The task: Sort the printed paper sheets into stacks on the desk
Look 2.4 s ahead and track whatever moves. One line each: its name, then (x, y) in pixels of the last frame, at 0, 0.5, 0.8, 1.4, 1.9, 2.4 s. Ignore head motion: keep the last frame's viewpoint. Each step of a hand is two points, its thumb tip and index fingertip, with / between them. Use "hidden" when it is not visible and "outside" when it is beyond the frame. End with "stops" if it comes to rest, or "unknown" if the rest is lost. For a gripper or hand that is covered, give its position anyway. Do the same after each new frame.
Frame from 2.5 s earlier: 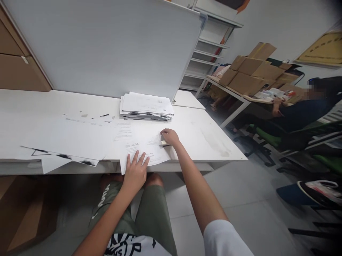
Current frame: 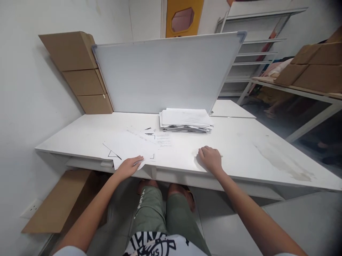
cream stapler: hidden (218, 153) (217, 152) (209, 153) (203, 154) (203, 151)
mostly blank white sheet: (134, 147) (151, 125) (172, 150) (162, 156) (167, 153) (177, 151)
left hand: (141, 162)/(143, 159) (129, 114)/(128, 110) (139, 157)/(141, 155) (131, 160)/(130, 157) (178, 171)/(189, 162) (187, 170)/(197, 163)
right hand: (200, 149)/(201, 154) (201, 148)/(201, 152) (200, 147)/(200, 151) (203, 145)/(201, 150) (207, 145)/(204, 147) (208, 140)/(205, 142)

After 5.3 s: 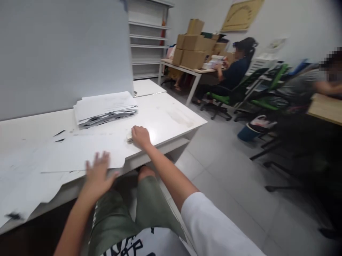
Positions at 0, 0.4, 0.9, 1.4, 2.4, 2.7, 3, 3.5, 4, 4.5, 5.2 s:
mostly blank white sheet: (85, 153) (87, 158) (91, 163) (97, 164) (93, 162) (96, 164) (97, 163) (96, 164) (56, 160) (90, 99) (109, 104)
left hand: (117, 170)/(113, 156) (114, 169)/(118, 159) (122, 168)/(127, 161) (128, 168)/(132, 161) (118, 171)/(124, 160) (122, 171)/(128, 162) (123, 169)/(129, 160) (122, 170)/(128, 161) (43, 160)/(46, 157) (65, 91)/(65, 84) (119, 117)/(119, 107)
right hand: (132, 129)/(134, 132) (133, 131)/(134, 135) (133, 131)/(133, 134) (136, 133)/(134, 136) (137, 134)/(135, 136) (138, 134)/(135, 136) (137, 134)/(135, 136) (134, 134)/(133, 134) (134, 128)/(134, 130) (137, 124)/(135, 127) (140, 123)/(137, 129)

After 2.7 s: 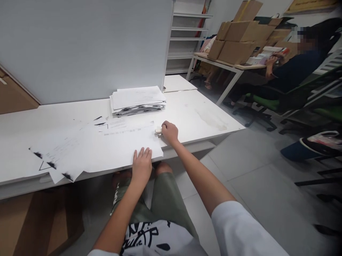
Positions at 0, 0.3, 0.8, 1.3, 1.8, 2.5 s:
mostly blank white sheet: (126, 147) (127, 147) (126, 148) (100, 137) (128, 87) (141, 94)
left hand: (147, 158)/(152, 151) (149, 157)/(154, 150) (147, 158)/(153, 151) (92, 135)/(93, 133) (110, 78)/(110, 72) (148, 108)/(149, 98)
right hand: (165, 127)/(161, 128) (165, 126)/(161, 128) (161, 126)/(159, 126) (162, 121)/(161, 123) (166, 116)/(163, 120) (169, 116)/(165, 122)

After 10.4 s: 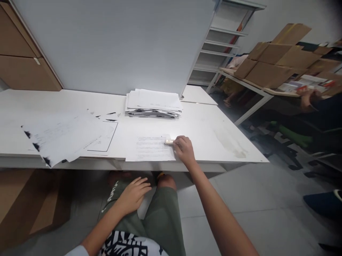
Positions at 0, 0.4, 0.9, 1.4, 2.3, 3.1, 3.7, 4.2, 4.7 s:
cream stapler: (170, 142) (171, 144) (169, 144) (166, 143) (144, 144) stops
white sheet with paragraphs of text: (149, 148) (149, 148) (151, 152) (149, 147) (161, 76) (150, 107) (152, 102) stops
white sheet with black-smudged edge: (61, 137) (61, 137) (61, 137) (61, 137) (61, 137) (61, 137) (60, 146) (47, 137) (113, 145)
left hand: (143, 194)/(152, 189) (131, 192)/(122, 180) (129, 186)/(126, 178) (111, 179)/(104, 173) (96, 177)/(90, 176) (79, 196)/(76, 197) unknown
right hand: (176, 143)/(174, 145) (175, 146)/(174, 149) (172, 151)/(171, 142) (172, 150)/(169, 144) (164, 106)/(165, 89) (136, 106)/(142, 100) (57, 173)/(68, 152) (59, 153)/(58, 152) (139, 166)/(137, 166)

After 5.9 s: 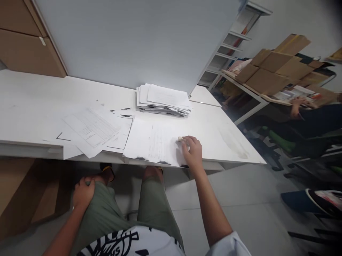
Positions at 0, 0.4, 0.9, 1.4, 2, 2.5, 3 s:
white sheet with black-smudged edge: (157, 142) (157, 142) (157, 142) (157, 142) (157, 148) (231, 84) (161, 95)
left hand: (93, 177)/(84, 178) (92, 180)/(84, 179) (101, 176)/(95, 176) (118, 169)/(114, 169) (121, 168)/(114, 168) unknown
right hand: (184, 143)/(181, 140) (191, 145)/(186, 143) (180, 123)/(184, 114) (170, 135)/(172, 127) (155, 165)/(150, 149) (212, 123)/(209, 118) (163, 105)/(158, 103)

